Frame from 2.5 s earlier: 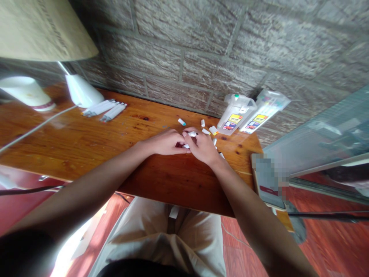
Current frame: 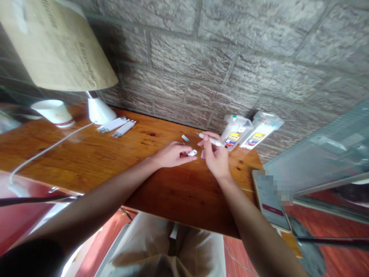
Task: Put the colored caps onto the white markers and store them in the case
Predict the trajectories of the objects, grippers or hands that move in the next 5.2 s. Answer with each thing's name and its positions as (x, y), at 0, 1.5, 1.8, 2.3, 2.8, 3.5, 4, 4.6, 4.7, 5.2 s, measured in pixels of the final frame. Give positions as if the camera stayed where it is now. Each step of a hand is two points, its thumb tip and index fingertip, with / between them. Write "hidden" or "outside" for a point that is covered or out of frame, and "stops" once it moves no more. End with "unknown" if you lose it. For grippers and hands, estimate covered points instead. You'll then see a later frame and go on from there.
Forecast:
white dual-tip marker: (212, 141) (214, 144) (213, 144) (216, 143) (212, 143) (223, 141) (213, 146) (220, 144) (220, 144) (223, 140)
white marker cap with dark end: (193, 153) (189, 148) stops
left hand: (194, 158)/(185, 159) (193, 152)/(192, 147) (193, 151)/(191, 146) (194, 153)/(187, 154) stops
right hand: (205, 137)/(201, 135) (208, 138)/(206, 152) (205, 140)/(206, 155) (207, 139)/(205, 144) (203, 141)/(202, 144) (215, 137)/(208, 142) (208, 141)/(202, 143) (216, 137)/(209, 140) (216, 136)/(208, 141) (220, 134)/(211, 141)

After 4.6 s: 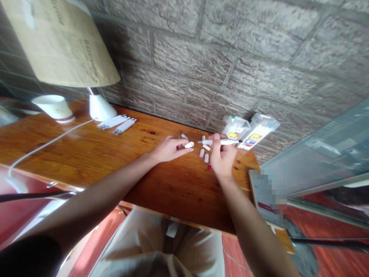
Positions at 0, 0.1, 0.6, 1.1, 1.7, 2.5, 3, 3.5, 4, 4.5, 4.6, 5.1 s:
white dual-tip marker: (219, 142) (219, 143) (223, 139) (222, 141) (225, 141) (237, 142) (234, 142) (230, 143) (229, 142) (230, 142) (230, 142) (239, 140)
right hand: (216, 135)/(208, 139) (216, 135)/(208, 140) (220, 133)/(210, 140) (227, 132)/(219, 137) (228, 137)/(226, 141) (238, 134)/(237, 141) (235, 135)/(234, 141) (231, 135)/(230, 140) (232, 135)/(230, 140) (233, 135)/(231, 140) (234, 134)/(232, 140) (243, 133)/(240, 139)

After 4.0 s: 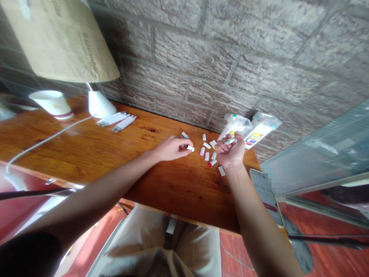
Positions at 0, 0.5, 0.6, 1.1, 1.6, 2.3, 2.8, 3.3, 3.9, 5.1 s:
white dual-tip marker: (230, 141) (231, 142) (231, 141) (240, 140) (228, 140) (220, 141) (213, 144) (211, 144) (207, 145) (207, 145)
right hand: (233, 134)/(231, 139) (234, 134)/(232, 139) (235, 134)/(232, 139) (244, 132)/(241, 138) (234, 129)/(230, 138) (224, 127)/(219, 140) (209, 133)/(209, 147) (207, 134)/(206, 148) (203, 136)/(203, 150) (203, 136)/(203, 150)

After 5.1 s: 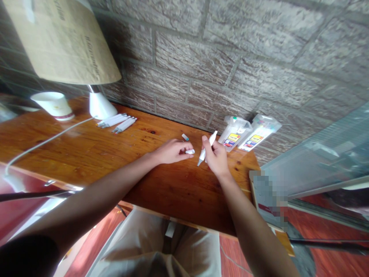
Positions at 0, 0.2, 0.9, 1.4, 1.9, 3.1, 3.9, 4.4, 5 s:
white dual-tip marker: (208, 147) (207, 148) (207, 149) (206, 148) (206, 149) (200, 152) stops
right hand: (203, 138)/(203, 152) (203, 138)/(203, 152) (202, 138)/(203, 153) (202, 138)/(202, 152) (201, 139)/(201, 153) (193, 145)/(198, 157) stops

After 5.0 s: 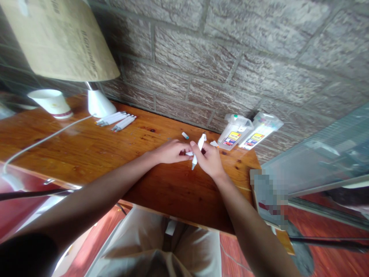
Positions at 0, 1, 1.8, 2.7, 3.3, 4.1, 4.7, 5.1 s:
white dual-tip marker: (198, 151) (195, 154) (193, 155) (194, 155) (194, 154) (191, 157) stops
right hand: (190, 144)/(196, 156) (187, 148)/(195, 159) (185, 150)/(190, 158) (185, 149)/(193, 159) (186, 149)/(194, 159) (185, 152)/(187, 159) stops

